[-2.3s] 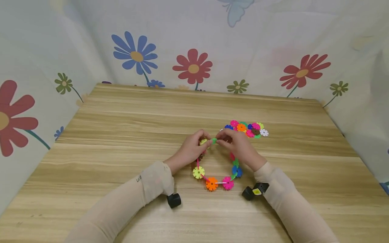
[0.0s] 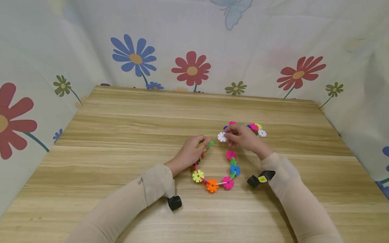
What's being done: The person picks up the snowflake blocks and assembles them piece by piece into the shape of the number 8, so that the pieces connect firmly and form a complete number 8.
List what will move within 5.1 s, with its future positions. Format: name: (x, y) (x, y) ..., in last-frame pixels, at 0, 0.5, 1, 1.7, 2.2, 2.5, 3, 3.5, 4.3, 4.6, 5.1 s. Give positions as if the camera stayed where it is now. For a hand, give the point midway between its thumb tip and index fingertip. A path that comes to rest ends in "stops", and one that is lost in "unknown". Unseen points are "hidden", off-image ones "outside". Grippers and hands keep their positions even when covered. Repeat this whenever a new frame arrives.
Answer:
white snowflake block: (222, 137) (217, 143) (215, 141) (209, 141) (207, 142) stops
pink snowflake block: (233, 123) (233, 123) (233, 123) (233, 123) (233, 123) (233, 123) (233, 123) (233, 123) (226, 124) (219, 133) (214, 138)
right hand: (220, 135) (214, 141) (212, 139) (216, 133) (228, 128) (232, 126) (233, 121) (229, 124) (223, 124) (217, 133) (213, 138)

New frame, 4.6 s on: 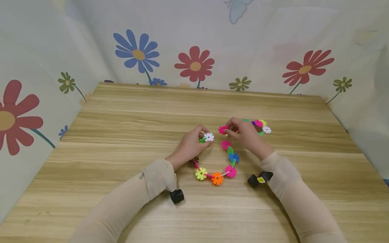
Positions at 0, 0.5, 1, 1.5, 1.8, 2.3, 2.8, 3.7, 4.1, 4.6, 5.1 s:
colorful snowflake block ring assembly: (216, 160) (217, 160) (216, 159) (215, 160) (215, 159) (212, 157) stops
white snowflake block: (208, 137) (209, 137) (209, 136) (208, 137) (208, 136) (203, 134) hidden hidden hidden hidden (200, 136)
pink snowflake block: (222, 130) (218, 135) (217, 136) (216, 137) (215, 135) (211, 133) (210, 134) (211, 137) hidden hidden hidden
right hand: (220, 130) (216, 135) (215, 137) (214, 138) (213, 136) (216, 141) (215, 139) (213, 140) (210, 141) (209, 138) (212, 135)

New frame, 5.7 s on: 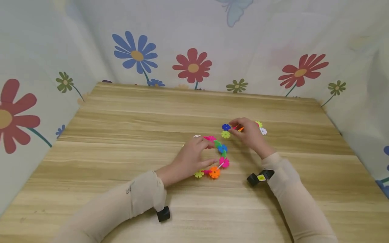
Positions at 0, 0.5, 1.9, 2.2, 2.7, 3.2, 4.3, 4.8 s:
colorful snowflake block ring assembly: (205, 157) (206, 156) (198, 141) (197, 137) (197, 135) (197, 136) (196, 134) (195, 133)
white snowflake block: (197, 137) (197, 139) (190, 127) (189, 124) (188, 123) (190, 123) (188, 122) (187, 121)
pink snowflake block: hidden (205, 139) (197, 127) (195, 124) (195, 122) (196, 122) (195, 121) (193, 120)
yellow snowflake block: (226, 134) (226, 134) (226, 134) (221, 137) (214, 145) stops
left hand: (212, 154) (214, 172) (204, 152) (203, 148) (202, 146) (202, 147) (208, 142) (206, 142)
right hand: (225, 127) (221, 133) (224, 133) (220, 139) (212, 147) (210, 149) (210, 147) (218, 140)

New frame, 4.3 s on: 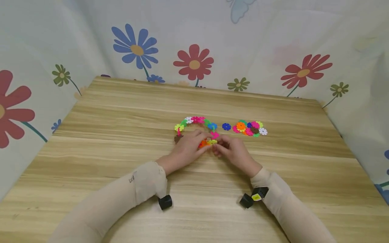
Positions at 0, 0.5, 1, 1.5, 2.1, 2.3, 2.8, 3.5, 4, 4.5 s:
white snowflake block: (188, 120) (187, 119) (187, 119) (187, 119) (187, 119) (187, 120) (187, 119) (188, 121) (183, 123) (179, 125)
pink snowflake block: (195, 119) (194, 118) (193, 118) (193, 118) (193, 119) (193, 119) (193, 119) (195, 120) (190, 121) (186, 122)
pink snowflake block: (255, 125) (255, 125) (254, 125) (253, 125) (251, 124) (244, 125) (220, 143) (216, 146) (218, 143) (219, 142)
left hand: (208, 141) (206, 141) (206, 141) (206, 142) (206, 142) (206, 142) (207, 142) (207, 144) (209, 142) (216, 140)
right hand: (210, 146) (218, 140) (246, 123) (249, 124) (246, 124) (238, 126) (216, 144) (212, 145) (215, 142) (215, 139)

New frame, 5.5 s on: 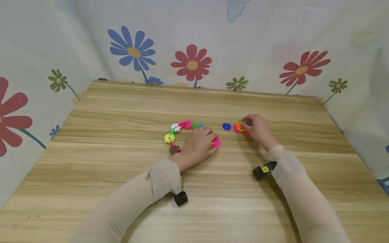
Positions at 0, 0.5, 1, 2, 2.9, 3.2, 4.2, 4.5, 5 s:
colorful snowflake block ring assembly: (189, 139) (189, 140) (190, 140) (188, 140) (189, 141) (190, 147) (191, 156) stops
white snowflake block: (176, 128) (176, 127) (176, 128) (175, 129) (176, 130) (173, 137) (168, 153) stops
pink snowflake block: (182, 125) (182, 125) (183, 126) (182, 126) (183, 127) (179, 134) hidden hidden hidden
orange snowflake block: (240, 126) (241, 126) (242, 124) (225, 144) (222, 144) (224, 140) (219, 135) stops
right hand: (237, 123) (238, 124) (239, 124) (223, 145) (220, 143) (221, 140) (218, 134) (225, 130) (243, 127)

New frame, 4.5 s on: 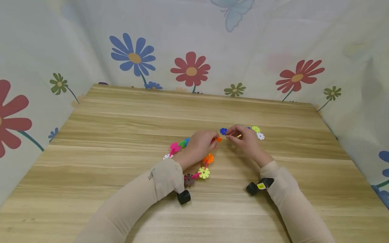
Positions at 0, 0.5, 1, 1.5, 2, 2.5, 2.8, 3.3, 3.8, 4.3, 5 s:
brown snowflake block: (251, 136) (250, 135) (250, 135) (247, 135) (232, 139) (227, 139) (224, 138) (224, 139) (225, 139) (224, 139) (223, 144)
right hand: (223, 134) (240, 132) (245, 134) (243, 131) (227, 135) (222, 138) (220, 138) (222, 136) (232, 130) (237, 133) (234, 133)

